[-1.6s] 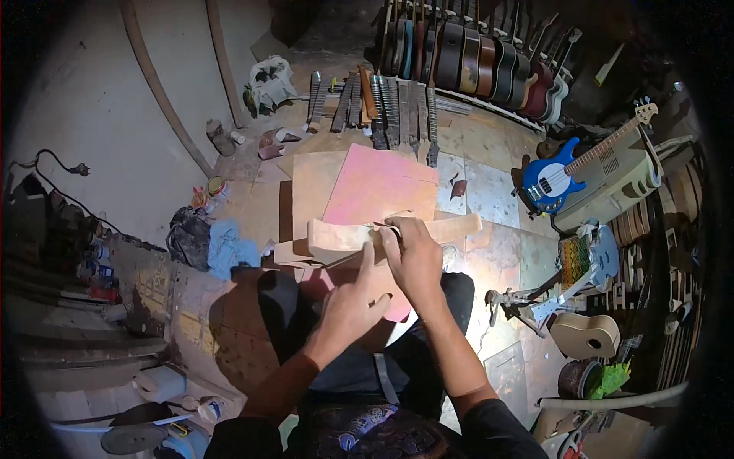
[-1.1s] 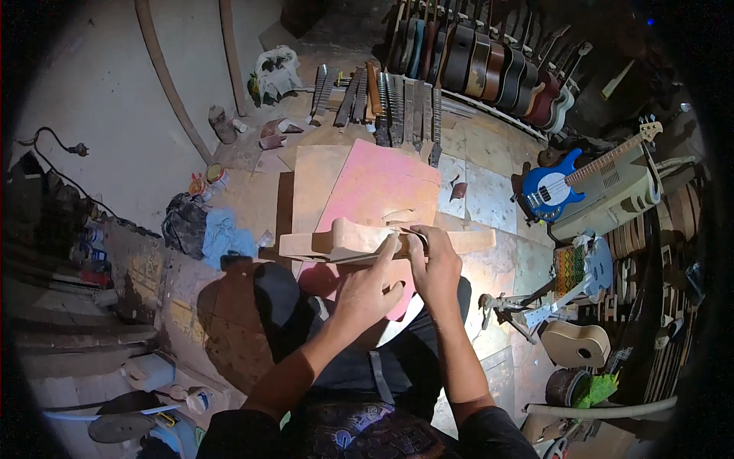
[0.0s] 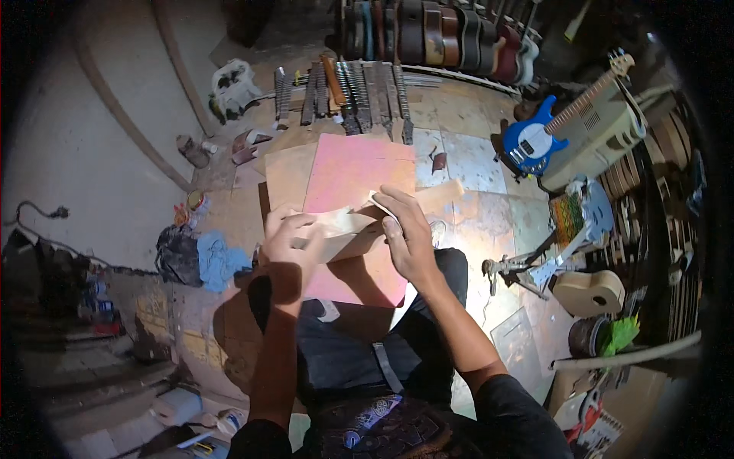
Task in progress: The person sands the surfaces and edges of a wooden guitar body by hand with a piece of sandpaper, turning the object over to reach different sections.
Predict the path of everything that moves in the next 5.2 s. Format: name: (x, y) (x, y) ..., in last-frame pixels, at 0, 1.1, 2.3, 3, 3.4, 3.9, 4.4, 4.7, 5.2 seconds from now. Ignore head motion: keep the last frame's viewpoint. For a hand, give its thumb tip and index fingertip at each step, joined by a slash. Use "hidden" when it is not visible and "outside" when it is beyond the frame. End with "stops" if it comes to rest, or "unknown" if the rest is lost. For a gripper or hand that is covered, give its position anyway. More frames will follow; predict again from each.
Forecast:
unfinished wooden guitar body: (356, 225) (358, 210) (357, 212) (370, 206) (366, 207) (366, 208) (360, 206) stops
folded piece of sandpaper: (380, 203) (381, 266) stops
narrow brown sanding stick: hidden (422, 221) (374, 196) (365, 212) (357, 223) (376, 197) (347, 222) (441, 172) (374, 205)
left hand: (312, 230)/(297, 210) (321, 225)/(308, 228) (344, 208)/(339, 216) (346, 203)/(344, 207) (346, 198)/(343, 202) (348, 203)/(341, 205) (340, 213)/(333, 214) (334, 218)/(326, 218) (328, 210)/(323, 213)
right hand: (386, 221)/(384, 201) (425, 199)/(421, 204) (380, 225)/(363, 196) (375, 241)/(355, 213) (373, 232)/(353, 199) (389, 224)/(373, 193) (368, 237)/(348, 206) (426, 199)/(443, 154) (382, 237)/(364, 199)

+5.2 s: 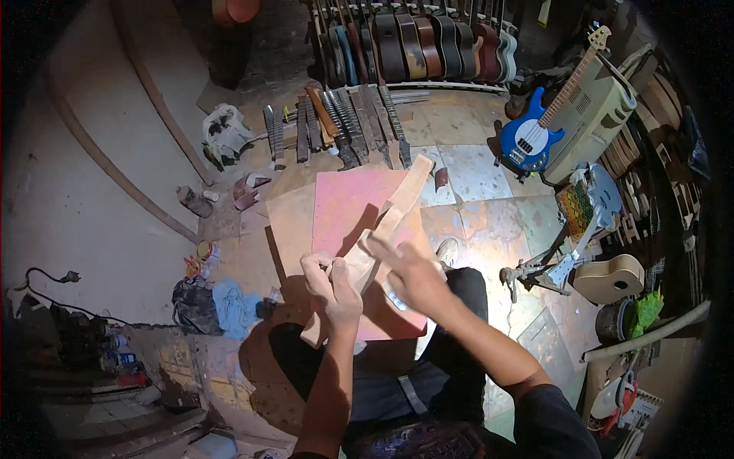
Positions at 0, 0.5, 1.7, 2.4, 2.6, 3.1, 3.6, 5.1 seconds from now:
unfinished wooden guitar body: (366, 252) (376, 250) (373, 258) (382, 259) (382, 256) (368, 264) stops
narrow brown sanding stick: (380, 248) (361, 265) (388, 255) (396, 255) (398, 248) (398, 210) (394, 213) (391, 225)
left hand: (334, 262)/(330, 265) (344, 262)/(342, 267) (370, 270)/(361, 268) (367, 268)/(360, 266) (367, 270)/(361, 267) (335, 277)/(319, 264) (389, 291)/(350, 253) (390, 305)/(359, 274)
right hand: (393, 278)/(369, 243) (377, 286)/(360, 270) (399, 281)/(382, 246) (402, 283)/(386, 249) (409, 273)/(392, 236) (397, 233)/(401, 191) (389, 238)/(390, 200) (385, 249)/(384, 211)

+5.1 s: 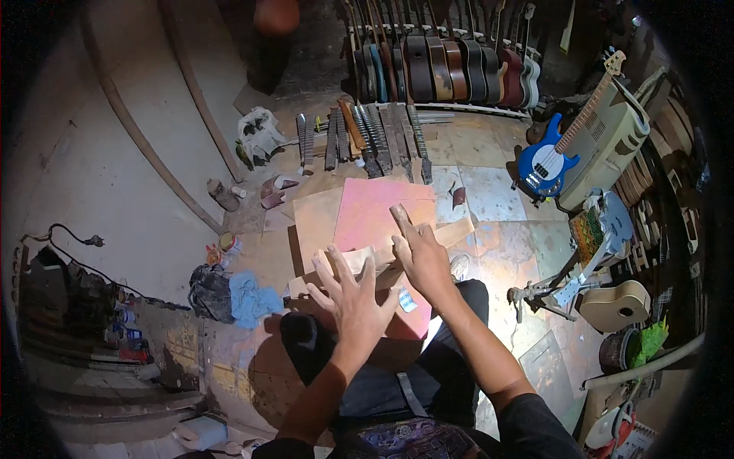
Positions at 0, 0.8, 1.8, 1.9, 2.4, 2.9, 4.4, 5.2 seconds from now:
unfinished wooden guitar body: (380, 256) (372, 268) (375, 280) (376, 280) (376, 279) (379, 277) (381, 238) (381, 241)
folded piece of sandpaper: (407, 301) (407, 301) (407, 301) (407, 301) (407, 301) hidden hidden (434, 246)
narrow brown sanding stick: (404, 221) (405, 228) (416, 242) (415, 242) (415, 243) (424, 235) (395, 279) (411, 272)
left hand: (397, 294)/(372, 263) (415, 320)/(387, 291) (423, 318)/(392, 279) (426, 321)/(395, 283) (423, 316)/(391, 277) (379, 297)/(341, 281) (403, 239)/(390, 209) (410, 247)/(402, 219)
right hand: (397, 242)/(399, 209) (409, 248)/(407, 215) (430, 258)/(428, 230) (430, 257)/(428, 231) (430, 257)/(427, 228) (433, 252)/(432, 233) (389, 295)/(393, 295) (432, 255)/(435, 242)

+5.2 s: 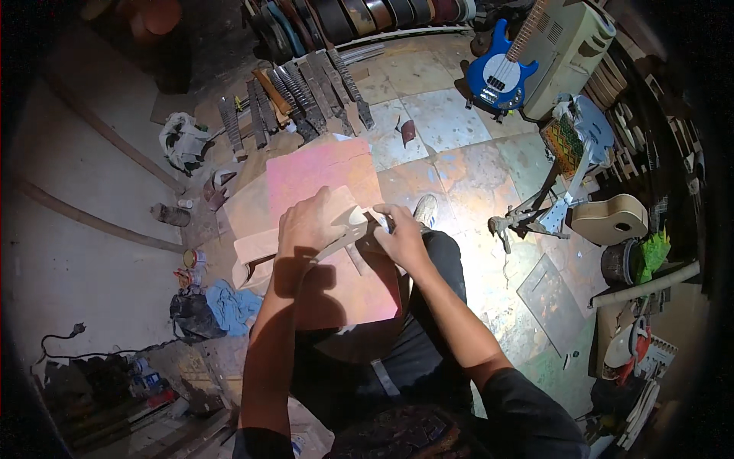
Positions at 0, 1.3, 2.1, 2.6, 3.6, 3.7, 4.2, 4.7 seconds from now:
folded piece of sandpaper: (376, 218) (368, 217) (367, 208) (369, 208) (367, 205) (365, 215) (365, 215) (369, 201)
right hand: (378, 228)/(378, 210) (367, 214)/(372, 211) (357, 205)/(370, 203) stops

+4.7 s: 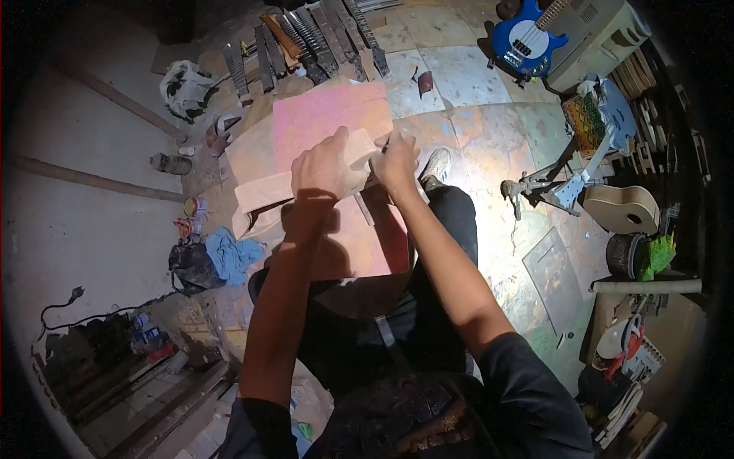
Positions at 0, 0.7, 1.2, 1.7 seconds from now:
folded piece of sandpaper: (381, 148) (395, 132) (375, 166) (389, 166)
right hand: (368, 156)/(384, 150) (384, 143)/(395, 131) (382, 194)/(370, 159) (388, 163)/(398, 168)

